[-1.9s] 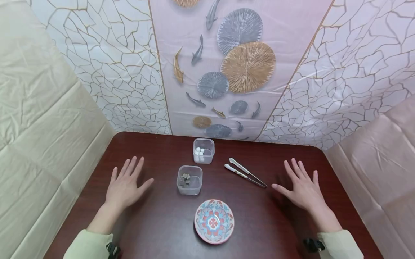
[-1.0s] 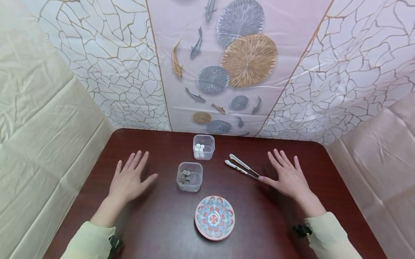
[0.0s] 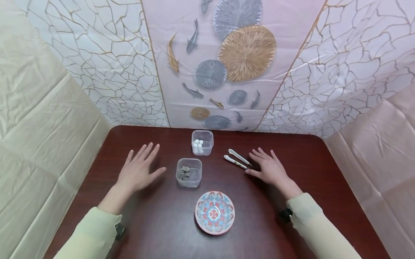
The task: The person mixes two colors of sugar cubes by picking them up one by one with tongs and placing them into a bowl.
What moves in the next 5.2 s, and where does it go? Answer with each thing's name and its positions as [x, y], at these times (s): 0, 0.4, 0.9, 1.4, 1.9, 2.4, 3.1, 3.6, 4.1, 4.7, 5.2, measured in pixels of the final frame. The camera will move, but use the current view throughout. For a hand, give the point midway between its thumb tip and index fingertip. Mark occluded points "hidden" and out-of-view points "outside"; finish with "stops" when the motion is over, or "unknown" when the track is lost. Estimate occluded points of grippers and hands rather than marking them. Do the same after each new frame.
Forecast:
white tongs: [244, 164] [244, 164] [244, 163] [244, 163] [243, 159] [241, 155] [239, 153] [233, 153] [227, 152] [226, 151] [224, 147]
right hand: [251, 161] [251, 163] [251, 164] [250, 164] [250, 160] [250, 158] [248, 158] [244, 157] [238, 156] [236, 154] [236, 150]

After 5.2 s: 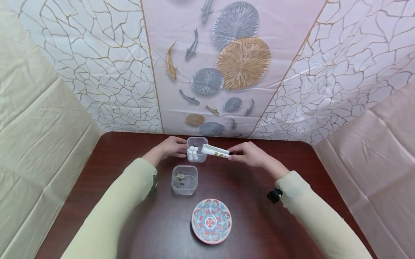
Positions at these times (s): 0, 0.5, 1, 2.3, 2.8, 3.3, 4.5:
white tongs: [220, 153] [214, 145] [208, 143] [206, 143] stops
right hand: [231, 155] [226, 145] [222, 144] [219, 144] stops

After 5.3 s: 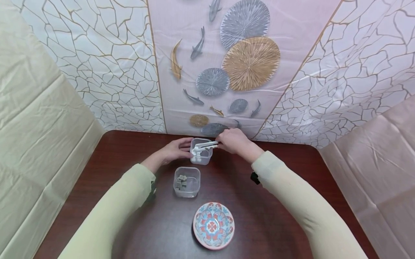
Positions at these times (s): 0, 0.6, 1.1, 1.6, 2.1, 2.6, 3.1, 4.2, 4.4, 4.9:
white tongs: [210, 145] [211, 146] [210, 146] [210, 146] [213, 145] [222, 154] [227, 175] [226, 213] [227, 211] [228, 176]
white sugar cube: hidden hidden hidden [197, 151] [199, 149] [204, 155] [208, 178] [209, 221] stops
right hand: [223, 147] [224, 148] [223, 148] [223, 149] [227, 147] [236, 156] [243, 176] [243, 210] [243, 208] [243, 175]

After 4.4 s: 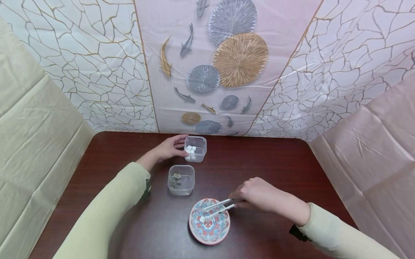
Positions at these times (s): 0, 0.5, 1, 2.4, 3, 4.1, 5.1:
white tongs: [222, 206] [222, 172] [215, 144] [201, 143] stops
right hand: [237, 203] [236, 171] [229, 144] [214, 139] stops

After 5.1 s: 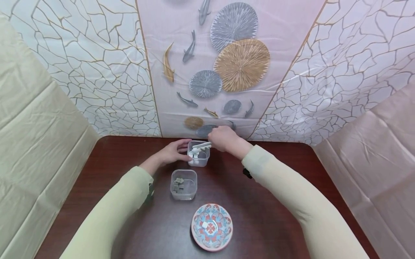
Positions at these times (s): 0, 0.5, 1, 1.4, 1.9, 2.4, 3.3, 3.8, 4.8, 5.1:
white tongs: [204, 146] [212, 147] [217, 165] [222, 188] [223, 208] [220, 209] [218, 154] [209, 145] [199, 149] [199, 150]
white sugar cube: [195, 150] [199, 150] [202, 170] [205, 195] [208, 216] [208, 220] stops
right hand: [218, 144] [227, 147] [234, 164] [240, 186] [240, 205] [237, 205] [233, 155] [223, 144] [213, 145] [212, 145]

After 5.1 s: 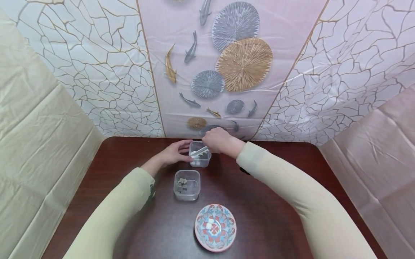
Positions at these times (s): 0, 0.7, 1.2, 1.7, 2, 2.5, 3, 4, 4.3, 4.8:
white tongs: [202, 150] [206, 148] [217, 148] [224, 167] [228, 182] [229, 203] [229, 207] [226, 179] [222, 159] [217, 147]
white sugar cube: hidden [195, 155] [203, 152] [208, 172] [211, 189] [214, 212] [214, 216] [216, 222] stops
right hand: [215, 146] [221, 145] [233, 147] [242, 164] [247, 179] [248, 197] [247, 200] [243, 176] [240, 158] [233, 146]

